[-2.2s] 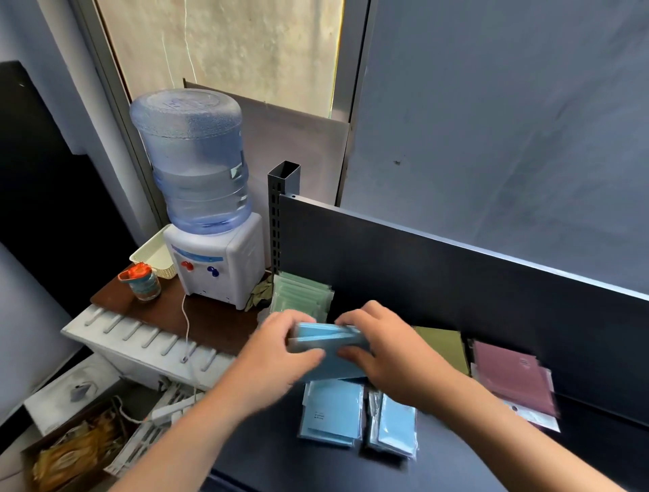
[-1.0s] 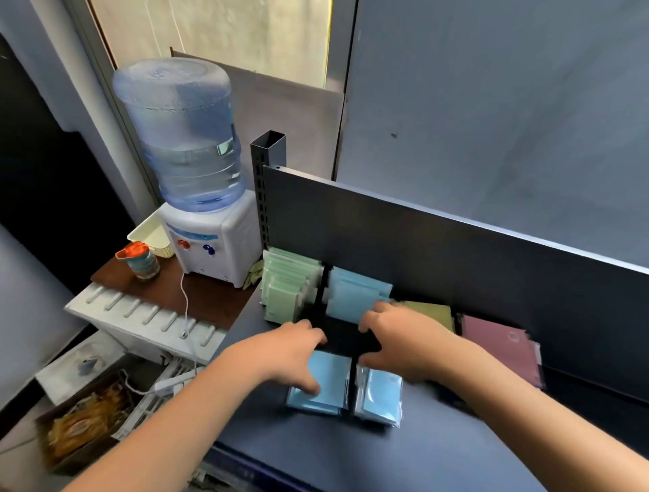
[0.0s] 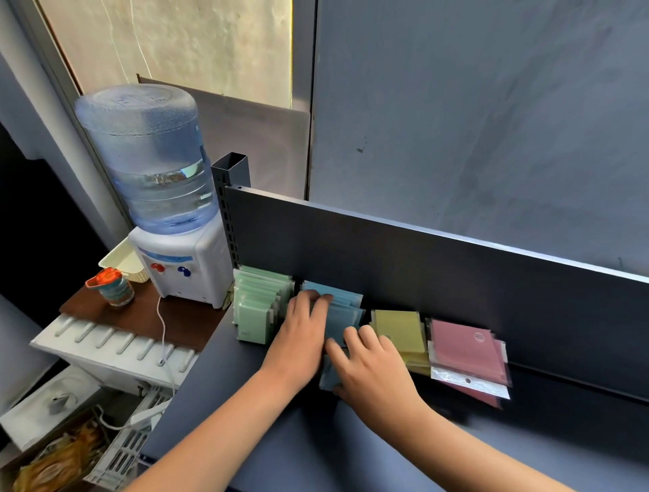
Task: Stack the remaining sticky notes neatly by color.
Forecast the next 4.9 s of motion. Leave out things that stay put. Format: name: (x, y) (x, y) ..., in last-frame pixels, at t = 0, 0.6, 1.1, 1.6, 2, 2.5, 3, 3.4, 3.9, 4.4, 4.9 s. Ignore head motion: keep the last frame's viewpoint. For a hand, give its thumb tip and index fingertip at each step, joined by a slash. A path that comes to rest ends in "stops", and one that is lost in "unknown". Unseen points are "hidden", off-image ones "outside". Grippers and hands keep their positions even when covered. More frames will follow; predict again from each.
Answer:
stack of medium blue sticky notes: (337, 320) (324, 313) stops
stack of small blue sticky notes: (331, 373) (316, 345) (326, 345) (321, 327) stops
medium yellow sticky note packs: (399, 331) (399, 331) (389, 331) (385, 333) (379, 333) (317, 397) (322, 404) (300, 380) (296, 383) (306, 391) (315, 402)
small yellow sticky note packs: hidden hidden hidden hidden hidden hidden (378, 342) (359, 394) (347, 407) (344, 411) (344, 411)
stack of large yellow sticky notes: (408, 352) (408, 352) (408, 352) (408, 352) (408, 352) (408, 352) (408, 352) (408, 352) (408, 352) (408, 352) (382, 348)
left hand: (315, 334)/(327, 296) (323, 363)/(301, 316) (324, 369)/(308, 330) (327, 365)/(324, 357) (338, 357)/(334, 360) (305, 376)/(294, 389) (333, 370)/(324, 386) (352, 392)/(342, 361) (339, 414)/(348, 382) (297, 374)/(298, 360) (318, 399)/(313, 350)
right hand: (348, 387)/(344, 356) (336, 371)/(324, 326) (389, 373)/(401, 329) (384, 358)/(398, 323) (378, 362)/(387, 318) (375, 392)/(385, 337) (392, 362)/(401, 361) (389, 398)/(389, 395) (393, 359)/(390, 356) (331, 399)/(344, 372) (390, 380)/(389, 331)

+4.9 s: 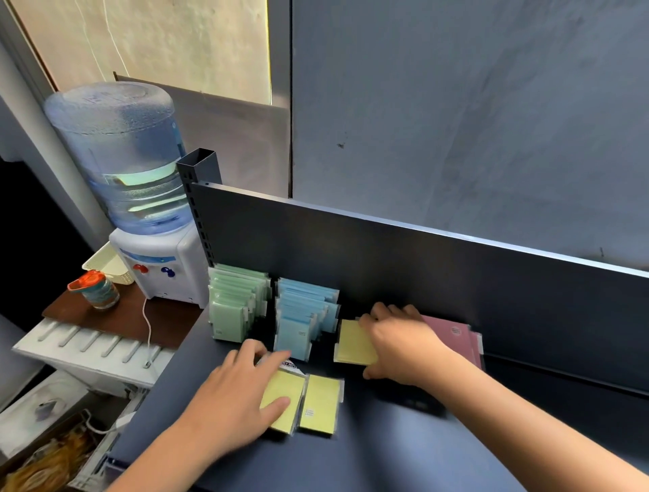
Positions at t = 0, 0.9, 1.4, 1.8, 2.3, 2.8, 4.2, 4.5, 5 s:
medium yellow sticky note packs: (283, 399) (256, 395) stops
small yellow sticky note packs: (321, 404) (321, 404) (321, 404) (321, 404) (321, 404) (325, 398) (337, 409) stops
stack of large yellow sticky notes: (356, 343) (360, 347) (370, 408) (392, 427) (399, 436) stops
left hand: (290, 396)/(287, 347) (313, 360)/(317, 340) (311, 363)/(321, 355) (353, 383)/(363, 369) (375, 356)/(375, 334) (311, 387)/(315, 404) (332, 320)/(361, 337) (358, 358)/(357, 372) (348, 392)/(337, 415)
right hand: (366, 375)/(366, 325) (362, 376)/(362, 323) (375, 447)/(364, 375) (412, 485)/(412, 426) (399, 468)/(408, 435) (387, 358)/(380, 346) (356, 387)/(340, 303) (394, 419)/(371, 342) (417, 482)/(386, 430)

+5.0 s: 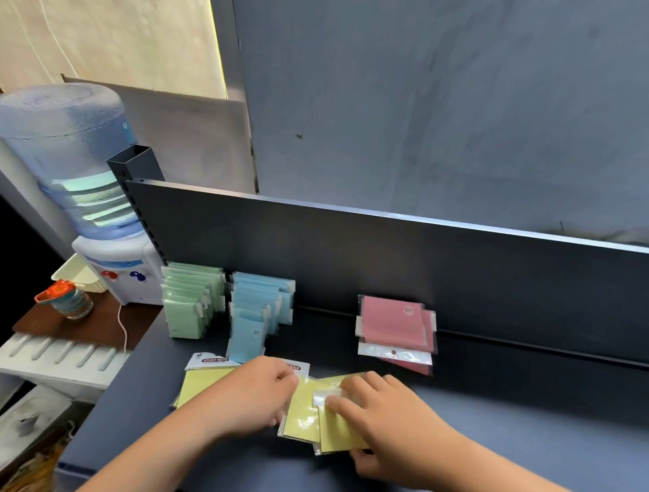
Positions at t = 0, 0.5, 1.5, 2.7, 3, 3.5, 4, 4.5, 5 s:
medium yellow sticky note packs: (201, 383) (201, 383) (217, 402) (257, 377) (346, 409) (359, 404) (351, 403) (380, 376) (385, 408)
small yellow sticky note packs: (291, 380) (282, 379) (268, 382) (268, 382) (268, 382) (290, 391) (279, 382) (359, 363) (359, 373)
left hand: (295, 377)/(285, 400) (301, 404)/(301, 415) (222, 392)/(191, 400) (260, 356)/(272, 356) (341, 369)/(323, 402) (273, 413)/(294, 361) (268, 408)/(279, 358) (370, 399)/(370, 342) (368, 414)/(363, 359)
right hand: (365, 458)/(338, 411) (342, 463)/(328, 413) (333, 440)/(299, 372) (296, 445)/(305, 329) (349, 444)/(331, 373) (356, 462)/(360, 368) (359, 465)/(362, 397) (358, 408)/(360, 348) (370, 435)/(361, 380)

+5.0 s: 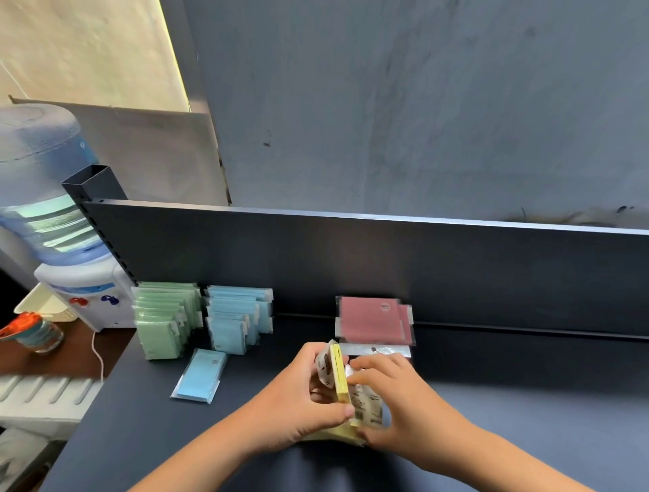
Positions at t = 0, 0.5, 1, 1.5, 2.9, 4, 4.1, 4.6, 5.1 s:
small blue sticky note pack: (201, 375) (201, 375) (201, 375) (201, 375) (201, 375) (175, 362) (197, 365) (195, 370) (225, 342)
medium yellow sticky note packs: (365, 405) (371, 385) (335, 407) (334, 405) (290, 366) (299, 329) (297, 329) (298, 329) (309, 326)
small yellow sticky note packs: (337, 373) (328, 388) hidden hidden (288, 381) (302, 346) stops
stack of large yellow sticky notes: (335, 433) (335, 433) (339, 420) (334, 393) (283, 350) (287, 308) (286, 309) (287, 307) (308, 304)
large pink sticky note pack: (373, 321) (373, 321) (373, 321) (373, 321) (373, 321) (373, 321) (373, 321) (373, 321) (344, 319)
left hand: (350, 413)/(342, 359) (339, 426)/(337, 351) (338, 453)/(320, 350) (325, 398)/(307, 421) (302, 396)/(276, 347) (235, 364)/(232, 351) (211, 368)/(200, 357) (220, 378)/(183, 342) (249, 360)/(210, 319)
right hand: (354, 433)/(342, 380) (366, 415)/(356, 372) (342, 447)/(345, 410) (330, 429)/(354, 401) (281, 402)/(293, 312) (304, 347)/(304, 294) (300, 348)/(301, 298) (290, 339)/(299, 300) (331, 327)/(344, 309)

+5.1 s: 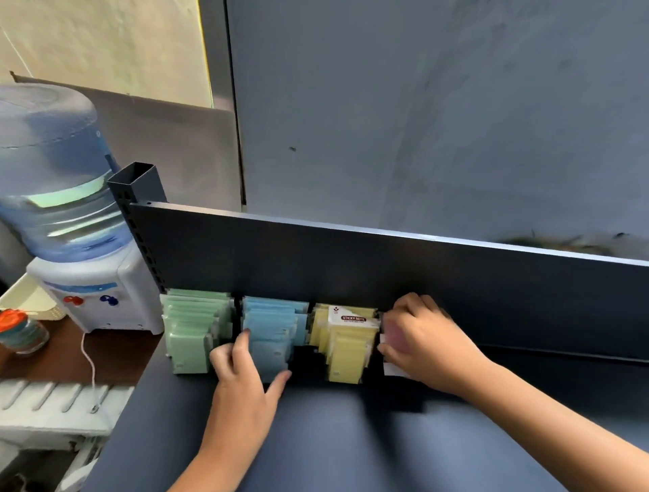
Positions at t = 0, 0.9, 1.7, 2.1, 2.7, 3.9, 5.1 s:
large pink sticky note pack: (396, 340) (425, 346) (435, 359) (411, 403) (414, 411) (401, 429) (415, 432)
small pink sticky note pack: hidden hidden hidden hidden hidden (616, 405) (584, 411)
left hand: (289, 378)/(248, 334) (274, 382)/(237, 347) (430, 385)/(421, 388) (399, 401)/(399, 390) (392, 437)/(407, 410) (391, 424)/(361, 398) (435, 455)/(400, 384)
right hand: (381, 347)/(387, 328) (437, 385)/(442, 360) (447, 357)/(433, 355) (449, 370)/(436, 368) (449, 349)/(441, 347) (468, 377)/(459, 361) (459, 396)/(448, 365)

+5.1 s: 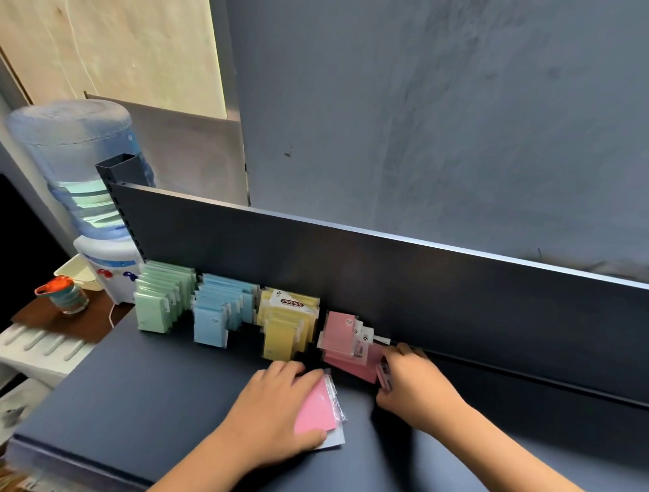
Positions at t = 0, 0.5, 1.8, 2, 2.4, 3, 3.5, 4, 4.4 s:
large pink sticky note pack: (316, 410) (322, 417) (243, 406) (216, 408) stops
small pink sticky note pack: (384, 373) hidden (374, 405) stops
medium pink sticky note pack: (338, 333) (338, 333) (316, 361) (303, 407) (303, 416) (303, 416) (303, 416) hidden hidden
medium pink sticky note pack: hidden hidden (340, 332) (340, 332) (333, 338) (311, 382) (317, 391) (312, 404) (322, 406)
small pink sticky note pack: hidden hidden hidden hidden hidden (350, 342) (339, 344) (349, 321) (409, 370)
left hand: (328, 434)/(321, 368) (339, 442)/(332, 367) (290, 435)/(295, 356) (298, 444)/(309, 380) (281, 452)/(281, 430) (314, 411)/(312, 354) (306, 450)/(316, 400) (320, 442)/(303, 412) (340, 421)/(327, 380)
right hand: (382, 392)/(384, 363) (410, 380)/(394, 364) (324, 370)/(325, 367) (302, 438)/(309, 426) (328, 359)/(340, 350) (316, 400)/(318, 400) (336, 367)/(344, 338) (360, 324)/(362, 327) (431, 374)/(424, 383)

